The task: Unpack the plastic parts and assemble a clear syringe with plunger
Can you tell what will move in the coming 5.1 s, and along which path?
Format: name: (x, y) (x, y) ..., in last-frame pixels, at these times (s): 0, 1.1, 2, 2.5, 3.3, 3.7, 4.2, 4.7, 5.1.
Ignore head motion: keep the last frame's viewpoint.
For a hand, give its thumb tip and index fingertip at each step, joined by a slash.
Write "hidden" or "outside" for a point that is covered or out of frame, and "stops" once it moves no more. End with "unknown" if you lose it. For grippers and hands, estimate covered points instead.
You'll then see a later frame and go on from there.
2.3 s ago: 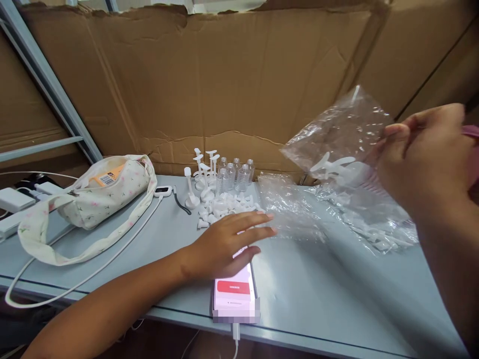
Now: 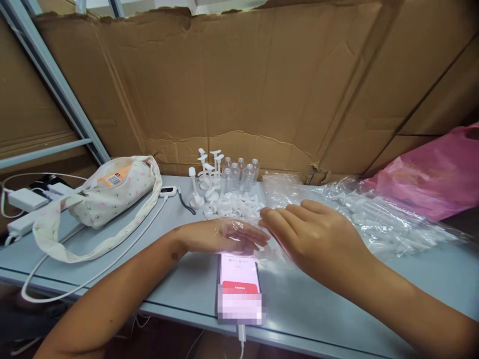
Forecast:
clear plastic bag: (258, 239) (286, 196) (310, 174) (318, 170) (302, 180) (297, 169) (301, 172) (300, 165) (296, 149)
clear syringe with white plunger: hidden (268, 195) (194, 200) (176, 221) (174, 210) stops
bunch of small white plastic parts: hidden hidden (334, 190) (336, 189) (330, 197) (322, 178) (272, 192) (253, 200) (246, 204)
left hand: (258, 256)/(270, 252) (230, 188)/(248, 189) (180, 222)/(184, 211) (174, 248)/(177, 236) (235, 189)/(235, 178) (239, 187)/(235, 191) (239, 188)/(235, 193) (239, 195)/(241, 193) (238, 209)/(239, 196)
right hand: (278, 216)/(274, 230) (331, 168)/(323, 149) (348, 177)/(333, 177) (354, 174)/(337, 175) (339, 182)/(324, 181) (343, 185)/(342, 169) (326, 182)/(317, 184) (326, 171)/(321, 174) (318, 157)/(316, 162)

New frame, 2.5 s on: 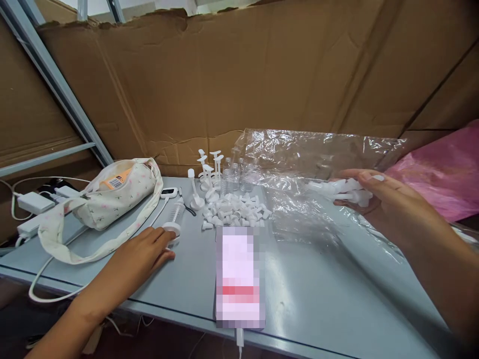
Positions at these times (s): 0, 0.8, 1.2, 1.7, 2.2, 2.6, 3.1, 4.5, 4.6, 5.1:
clear plastic bag: (318, 170) (302, 181) (296, 169) (300, 172) (298, 165) (294, 149) (309, 140) (275, 272) (275, 272) (255, 287)
clear syringe with white plunger: (174, 223) (167, 214) stops
bunch of small white plastic parts: (338, 189) (331, 198) (323, 178) (271, 193) (251, 201) (245, 205) (248, 209) hidden hidden hidden
left hand: (173, 250)/(176, 239) (231, 191)/(233, 179) (237, 188)/(232, 193) (236, 190)/(233, 194) (237, 197)/(239, 194) (237, 210)/(238, 197) (237, 214)/(242, 210) (246, 209)/(238, 216) (244, 208)/(235, 215) (259, 232)/(258, 232)
right hand: (356, 174)/(339, 175) (340, 183)/(325, 181) (344, 186)/(343, 168) (326, 183)/(317, 185) (325, 172)/(321, 174) (317, 156)/(316, 161) (329, 148)/(329, 154) (287, 212)/(293, 225) (288, 212)/(293, 224) (263, 234)/(270, 249)

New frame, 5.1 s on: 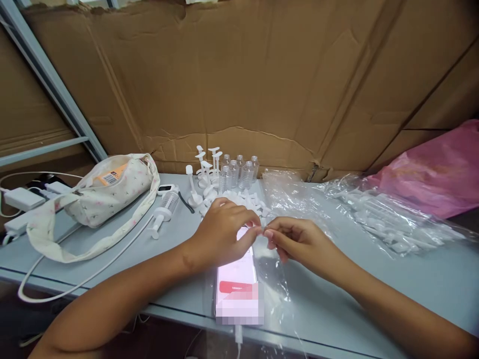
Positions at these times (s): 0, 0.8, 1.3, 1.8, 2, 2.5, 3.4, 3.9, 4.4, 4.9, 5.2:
clear plastic bag: (254, 284) (279, 265) (319, 234) (297, 253) (288, 265) (266, 193) (272, 176) (285, 169) (282, 168) (268, 196) (263, 199)
left hand: (259, 230)/(257, 230) (248, 215)/(242, 224) (220, 186)/(213, 197) (259, 225)/(254, 233) (249, 215)/(244, 222) (233, 193)/(231, 201) (244, 213)/(242, 212) (237, 225)/(259, 218) (253, 219)/(263, 216) (257, 220)/(255, 205) (251, 214)/(236, 181)
right hand: (262, 231)/(270, 246) (291, 211)/(295, 226) (350, 177)/(356, 183) (323, 189)/(322, 199) (317, 189)/(314, 196) (300, 212)/(304, 225) (300, 211)/(292, 205) (300, 208)/(297, 209) (337, 243)/(314, 172) (281, 222)/(270, 197) (285, 221)/(275, 193)

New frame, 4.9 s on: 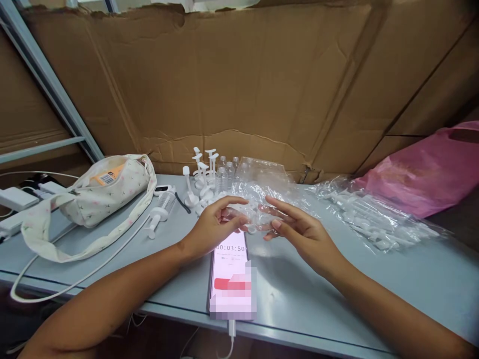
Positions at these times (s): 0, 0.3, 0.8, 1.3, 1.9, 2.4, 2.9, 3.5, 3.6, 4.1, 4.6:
clear plastic bag: (260, 194) (255, 198) (256, 205) (254, 206) (270, 203) (284, 200) stops
clear syringe with white plunger: (160, 212) (160, 212) (160, 212) (160, 212) (160, 212) (163, 211) (165, 209) (165, 211) (199, 224) (280, 232) (300, 212)
left hand: (250, 218)/(249, 204) (245, 212)/(231, 181) (249, 222)/(234, 189) (247, 214)/(234, 183) (231, 200)/(225, 169) (195, 202)/(197, 181) (170, 221)/(167, 197) (159, 227)/(157, 196) (185, 246)/(190, 211) (295, 294)/(305, 203) (280, 246)/(276, 209)

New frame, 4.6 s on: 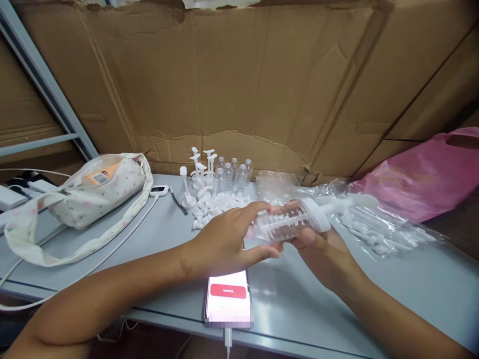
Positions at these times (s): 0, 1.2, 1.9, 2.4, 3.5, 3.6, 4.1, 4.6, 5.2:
clear syringe with white plunger: (303, 218) (294, 232) (292, 227) (296, 220) (298, 228) (299, 227) (310, 231) (303, 227) (279, 242)
small translucent syringe tip: hidden (239, 229) (238, 221) (239, 213) (237, 206) (236, 207) (224, 200) hidden hidden
left hand: (280, 252)/(276, 213) (240, 214)/(239, 244) (242, 208)/(240, 234) (246, 221)/(243, 210) (243, 209)/(240, 205) (239, 206)/(238, 211) (227, 200)/(223, 202) (223, 199)/(225, 190) (269, 266)/(260, 226)
right hand: (302, 227)/(285, 210) (291, 240)/(282, 219) (290, 230)/(281, 220) (292, 224)/(283, 208) (285, 245)/(288, 212) (285, 245)/(288, 211) (289, 250)/(297, 214) (288, 240)/(288, 210) (287, 235)/(264, 225)

